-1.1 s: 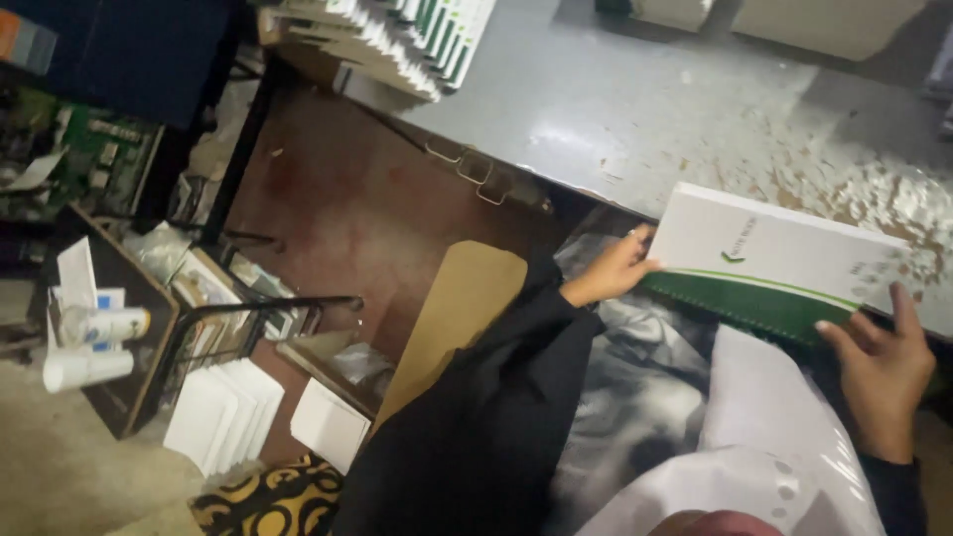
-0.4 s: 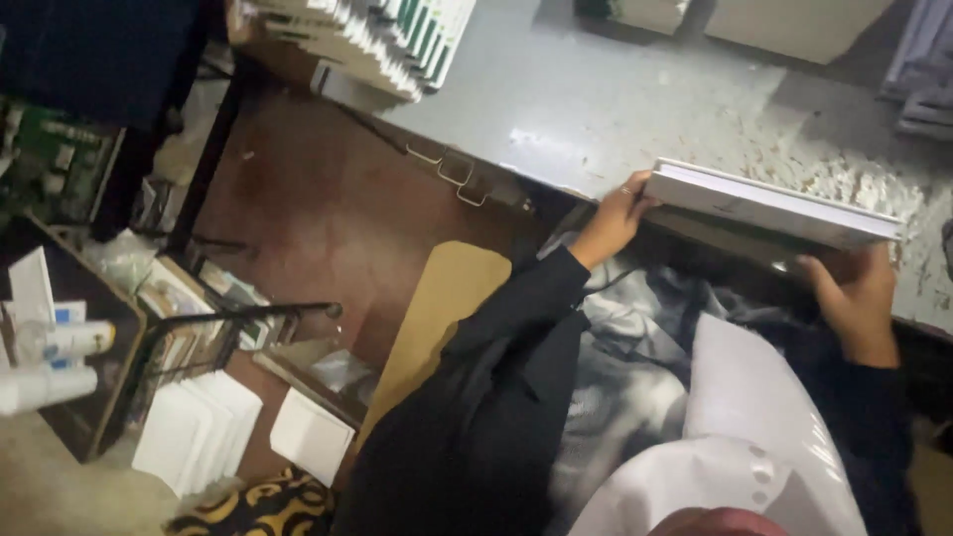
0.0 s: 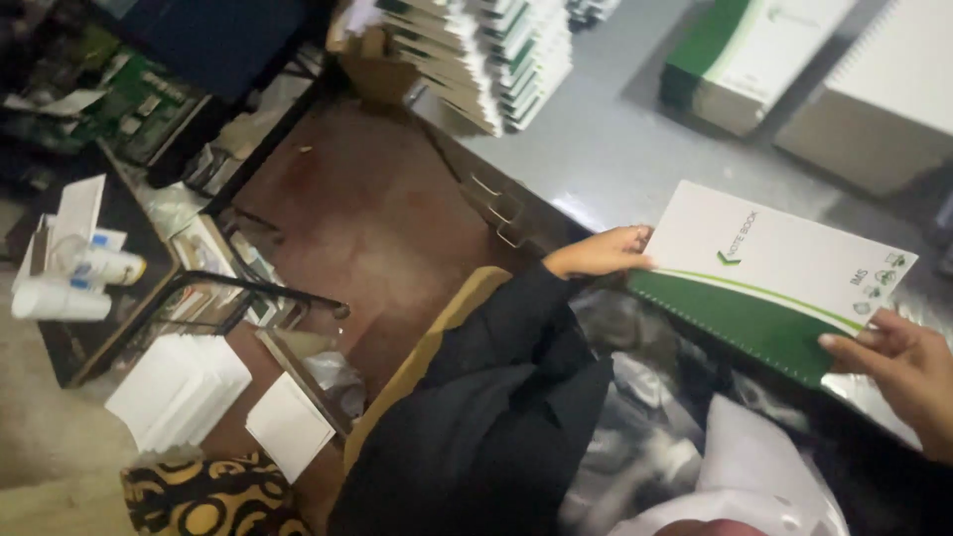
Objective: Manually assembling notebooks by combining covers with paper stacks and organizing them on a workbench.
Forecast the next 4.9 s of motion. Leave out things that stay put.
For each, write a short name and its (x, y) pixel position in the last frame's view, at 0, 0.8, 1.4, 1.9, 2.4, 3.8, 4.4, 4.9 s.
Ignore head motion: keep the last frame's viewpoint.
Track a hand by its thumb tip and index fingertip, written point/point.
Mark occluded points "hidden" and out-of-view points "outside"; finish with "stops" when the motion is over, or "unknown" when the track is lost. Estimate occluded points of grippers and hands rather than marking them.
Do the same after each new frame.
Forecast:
assembled green and white notebook: (771, 280) hidden hidden hidden hidden outside stops
green and white front cover: (762, 37) hidden hidden (754, 56) (649, 162) (650, 213) stops
plain white punched back cover: (901, 57) (901, 57) (901, 57) (901, 57) (901, 57) (863, 314) (919, 316) (919, 316)
left hand: (657, 261)/(671, 245) (415, 166)/(432, 149) (417, 168)/(433, 151) (449, 166)/(465, 155) (598, 214)/(595, 174) (718, 357)/(751, 302) (720, 329)/(742, 306) (718, 331)/(740, 310)

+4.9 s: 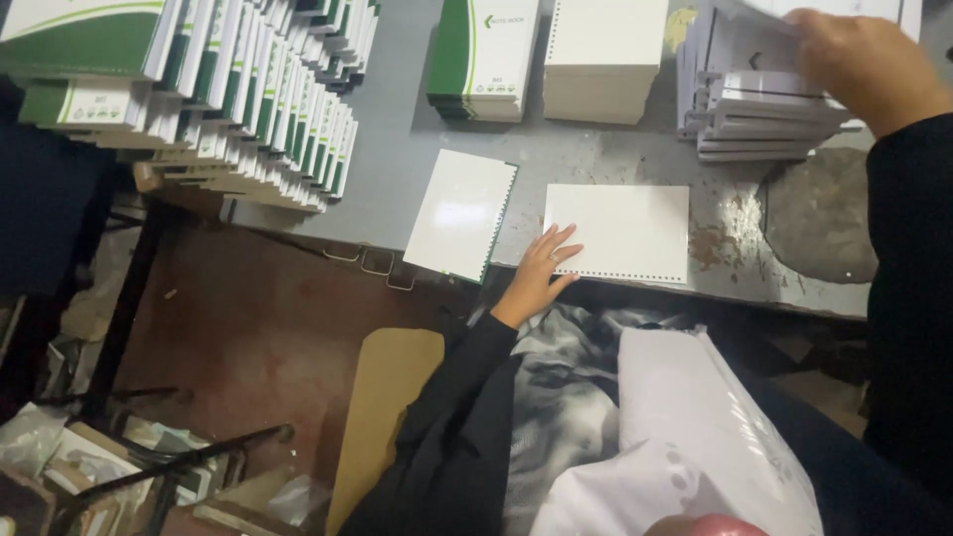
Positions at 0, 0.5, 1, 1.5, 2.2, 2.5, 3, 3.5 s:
stack of printed inner pages: (826, 18) (826, 29) (595, 308) (606, 292) (621, 241) (629, 216) (632, 228) (632, 223)
left hand: (578, 276)/(584, 250) (563, 260)/(574, 238) (559, 303)/(564, 299) (539, 305)/(543, 275) (546, 256)/(541, 225) (557, 224)/(555, 202) stops
right hand: (813, 45)/(803, 25) (858, 87)/(871, 94) (624, 354)/(596, 321) (697, 281)/(653, 290) (677, 264)/(683, 253) (674, 234)/(686, 216) (677, 237)/(677, 213) (681, 240)/(680, 227)

